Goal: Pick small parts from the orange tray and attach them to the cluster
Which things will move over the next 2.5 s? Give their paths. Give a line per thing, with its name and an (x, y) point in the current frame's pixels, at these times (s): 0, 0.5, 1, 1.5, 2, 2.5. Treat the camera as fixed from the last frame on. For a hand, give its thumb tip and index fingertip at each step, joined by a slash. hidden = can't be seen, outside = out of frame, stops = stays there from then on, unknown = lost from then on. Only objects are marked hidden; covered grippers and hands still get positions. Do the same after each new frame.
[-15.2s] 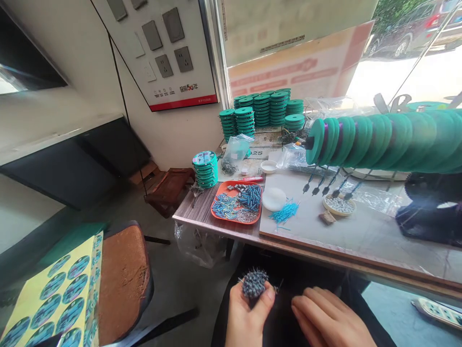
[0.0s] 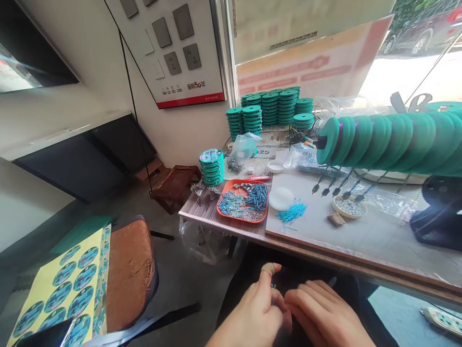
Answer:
left hand: (274, 314)/(282, 269) (272, 314)/(283, 274) (272, 318)/(283, 274) (281, 315)/(284, 284) (274, 291)/(281, 298) (278, 292)/(281, 300)
right hand: (295, 302)/(289, 314) (296, 302)/(294, 319) (293, 302)/(297, 324) (301, 294)/(303, 310) (302, 292)/(305, 310) (305, 299)/(307, 317)

